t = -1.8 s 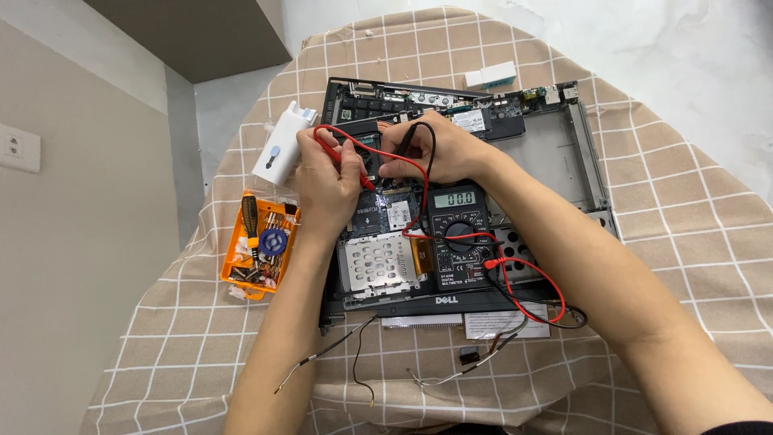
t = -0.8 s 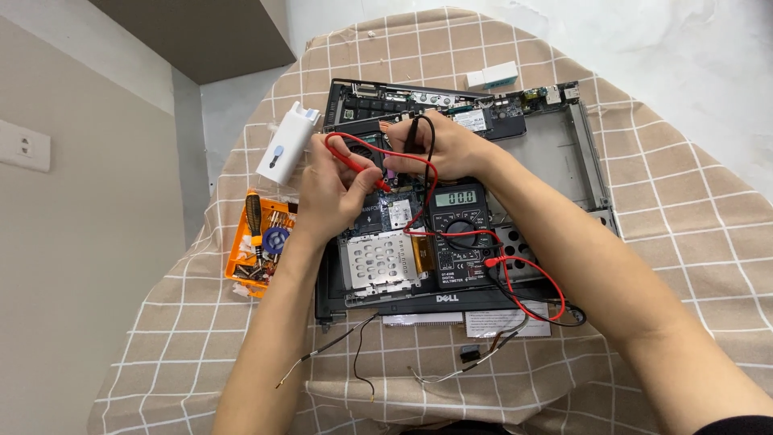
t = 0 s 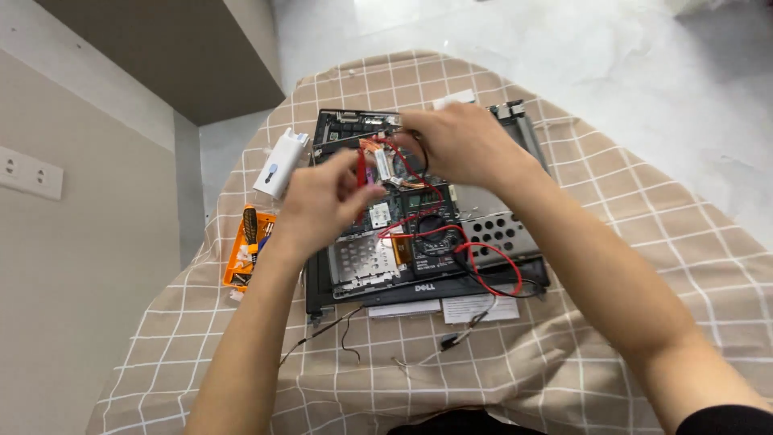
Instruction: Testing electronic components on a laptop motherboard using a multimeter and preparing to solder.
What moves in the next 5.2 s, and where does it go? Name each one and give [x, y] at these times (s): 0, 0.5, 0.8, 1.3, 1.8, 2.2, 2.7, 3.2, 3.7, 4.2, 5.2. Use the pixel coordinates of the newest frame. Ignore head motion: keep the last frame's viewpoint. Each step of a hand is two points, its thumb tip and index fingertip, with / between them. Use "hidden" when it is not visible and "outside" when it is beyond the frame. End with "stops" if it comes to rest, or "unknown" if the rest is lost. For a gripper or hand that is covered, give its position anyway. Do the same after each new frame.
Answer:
black digital multimeter: [430, 230] [413, 227] [412, 230] [520, 246] [694, 222] [613, 275] hidden hidden hidden hidden hidden
red test probe: [361, 172] [389, 216] [389, 218] [529, 269] [707, 245] hidden hidden hidden hidden hidden hidden
black test probe: [408, 135] [446, 204] [451, 209] [602, 235] [716, 255] hidden hidden hidden hidden hidden hidden
laptop base with exposed motherboard: [429, 199] [429, 199] [429, 199] [429, 199] [429, 199] [429, 199] [429, 199] [434, 207] [428, 216] [429, 215] [428, 226]
white rectangular case: [280, 164] [280, 164] [280, 164] [280, 164] [280, 164] [280, 164] [289, 153] [279, 163] [276, 184] stops
blue solder wire spool: [268, 248] [268, 248] [268, 248] [268, 248] [268, 248] [268, 248] [268, 248] [268, 248] [268, 248] [253, 251] [263, 274]
left hand: [377, 200]/[365, 175] [403, 235]/[389, 241] [398, 235]/[392, 223] [519, 316]/[527, 304] [599, 366]/[642, 342] [484, 325]/[499, 288] [303, 171]/[282, 157] [296, 169]/[262, 155] [260, 253]/[240, 241] [230, 246]/[235, 245] [275, 282]/[263, 252]
right hand: [402, 145]/[418, 147] [408, 254]/[438, 216] [404, 257]/[437, 216] [509, 288]/[515, 244] [694, 242]/[686, 233] [609, 259]/[604, 260] [675, 133]/[691, 120] [487, 156]/[531, 109] [484, 168]/[509, 127] [479, 172]/[499, 126] [405, 163]/[416, 136]

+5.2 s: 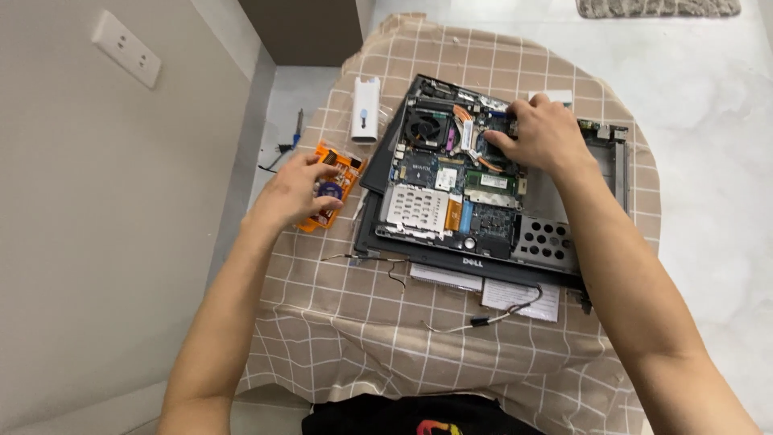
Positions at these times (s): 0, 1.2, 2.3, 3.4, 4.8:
blue solder wire spool: [330, 192] [502, 207] [522, 213] hidden hidden
left hand: [338, 203]/[335, 173] [490, 212]/[506, 213] [475, 208]/[469, 207] [500, 178]/[498, 179] [464, 130]/[433, 98]
right hand: [493, 136]/[511, 113] [490, 210]/[497, 201] [488, 213]/[492, 207] [514, 164]/[511, 173] [596, 111]/[585, 112]

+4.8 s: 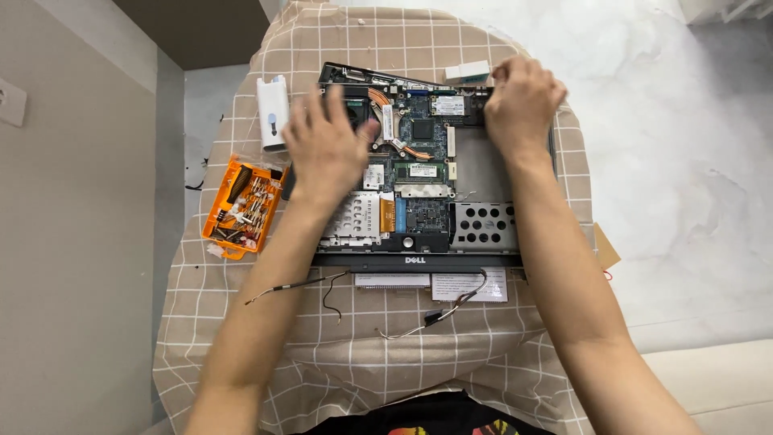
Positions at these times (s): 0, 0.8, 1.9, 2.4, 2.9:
laptop base with exposed motherboard: [435, 169] [426, 165] [418, 189] stops
left hand: [374, 116]/[337, 89] [327, 108]/[313, 86] [423, 175]/[410, 137] [403, 155]/[407, 141] [415, 150]/[398, 169]
right hand: [503, 74]/[494, 77] [549, 66]/[540, 63] [516, 73]/[513, 108] [510, 75]/[509, 106] [510, 75]/[509, 103]

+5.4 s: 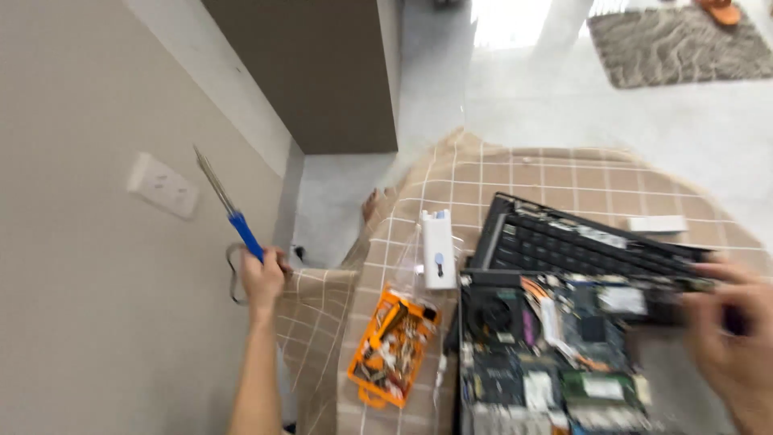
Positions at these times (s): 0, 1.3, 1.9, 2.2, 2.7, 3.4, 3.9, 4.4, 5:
blue-handled soldering iron: [237, 220] [752, 431] [709, 335] outside outside outside outside [762, 322] outside
left hand: [270, 251]/[272, 253] [536, 354]/[530, 301] outside [392, 360]/[387, 342] [131, 276]/[106, 314] outside [97, 190]/[110, 196] [73, 192]/[80, 193] [89, 204]/[87, 196]
right hand: [691, 298]/[709, 300] outside [663, 326]/[666, 361] outside outside outside outside [755, 387]/outside outside

